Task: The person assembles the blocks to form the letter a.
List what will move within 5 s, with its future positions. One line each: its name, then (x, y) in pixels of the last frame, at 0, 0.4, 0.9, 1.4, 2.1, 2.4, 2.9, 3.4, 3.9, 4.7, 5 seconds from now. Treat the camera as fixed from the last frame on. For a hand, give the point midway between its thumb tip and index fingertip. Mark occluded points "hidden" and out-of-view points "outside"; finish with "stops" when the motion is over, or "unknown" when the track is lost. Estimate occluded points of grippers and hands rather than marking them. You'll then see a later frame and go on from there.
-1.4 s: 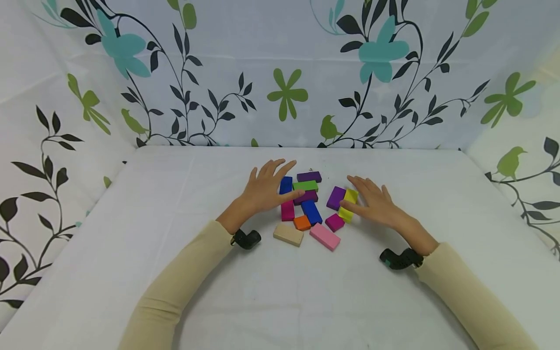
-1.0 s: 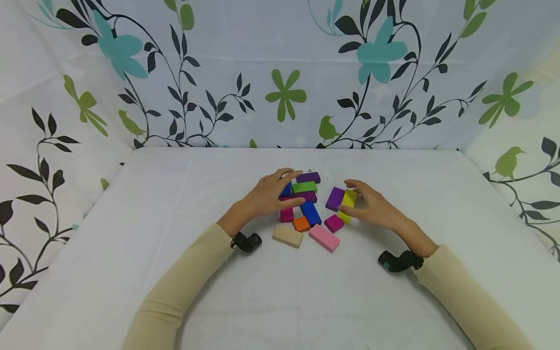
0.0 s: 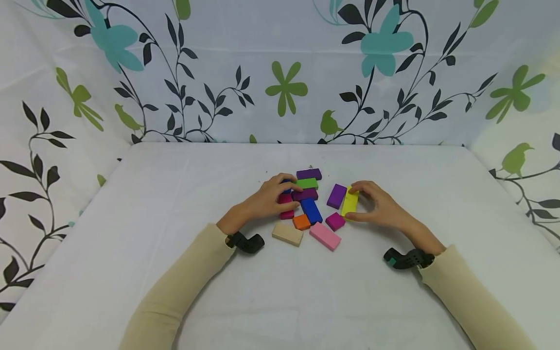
plum purple block: (305, 194) (305, 194) (305, 194) (305, 194) (305, 194) (304, 194) (304, 193) (304, 192) (304, 190) (305, 186) (307, 182)
left hand: (295, 199) (293, 197) (292, 198) (292, 196) (291, 195) (291, 195) (292, 193) (293, 191) (291, 189) (292, 185) (292, 182)

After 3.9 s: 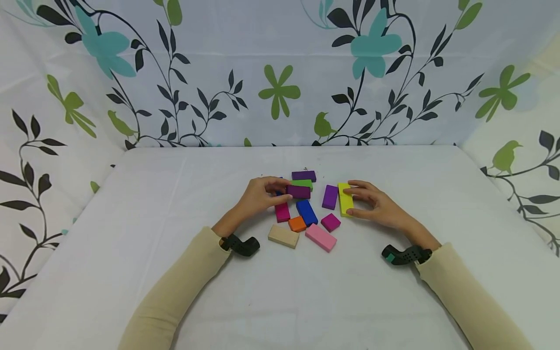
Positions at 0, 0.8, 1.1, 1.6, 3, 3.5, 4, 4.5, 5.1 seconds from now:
plum purple block: (298, 192) (300, 188) (302, 184) (303, 179) (333, 166) (340, 165) (347, 162) (343, 165) (338, 169)
left hand: (286, 191) (287, 188) (287, 185) (288, 180) (317, 165) (325, 164) (331, 162) (328, 164) (326, 167)

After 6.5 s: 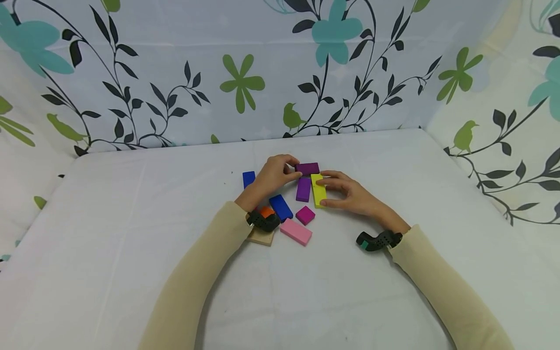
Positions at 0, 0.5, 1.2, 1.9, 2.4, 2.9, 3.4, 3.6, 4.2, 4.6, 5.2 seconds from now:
left hand: (296, 169) (296, 172) (293, 171) (291, 171) (283, 172) (280, 177) (272, 180) (271, 179) (267, 182) (271, 182) (274, 180)

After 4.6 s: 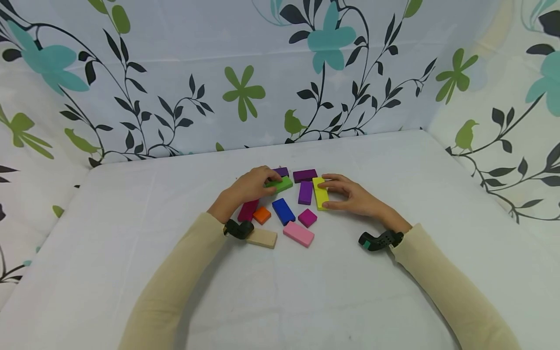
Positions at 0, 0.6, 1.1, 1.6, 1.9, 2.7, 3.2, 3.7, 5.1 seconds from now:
left hand: (274, 186) (276, 184) (277, 182) (277, 182) (277, 182) (276, 184) (277, 184) (279, 181) (299, 174)

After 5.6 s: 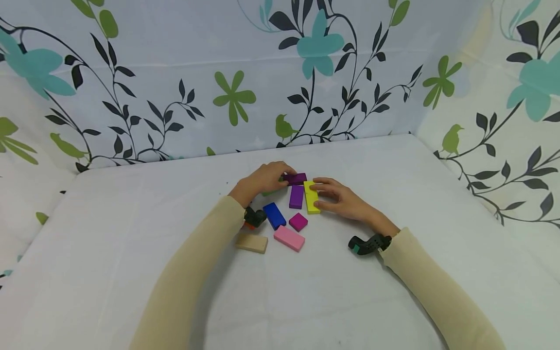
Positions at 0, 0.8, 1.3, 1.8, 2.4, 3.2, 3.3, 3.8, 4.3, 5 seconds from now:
small magenta square block: (298, 222) (298, 222) (298, 222) (298, 222) (299, 222) (302, 221) (302, 221) (304, 221) (309, 219) (310, 221)
left hand: (288, 179) (286, 184) (290, 198) (296, 212) (295, 221) (297, 221) stops

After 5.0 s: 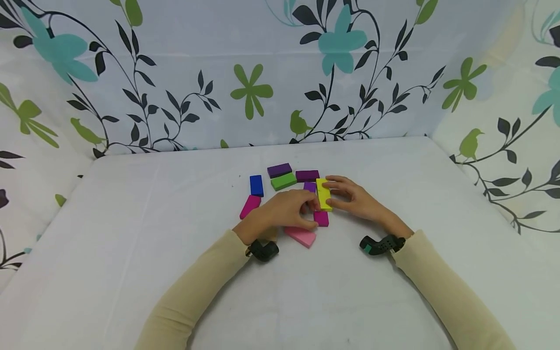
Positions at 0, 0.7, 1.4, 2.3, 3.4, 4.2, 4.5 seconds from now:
bright violet block: (310, 188) (310, 188) (310, 188) (309, 194) (309, 192) (305, 197) (303, 201)
left hand: (313, 218) (317, 216) (315, 213) (305, 199) (304, 198) (299, 198) (298, 202)

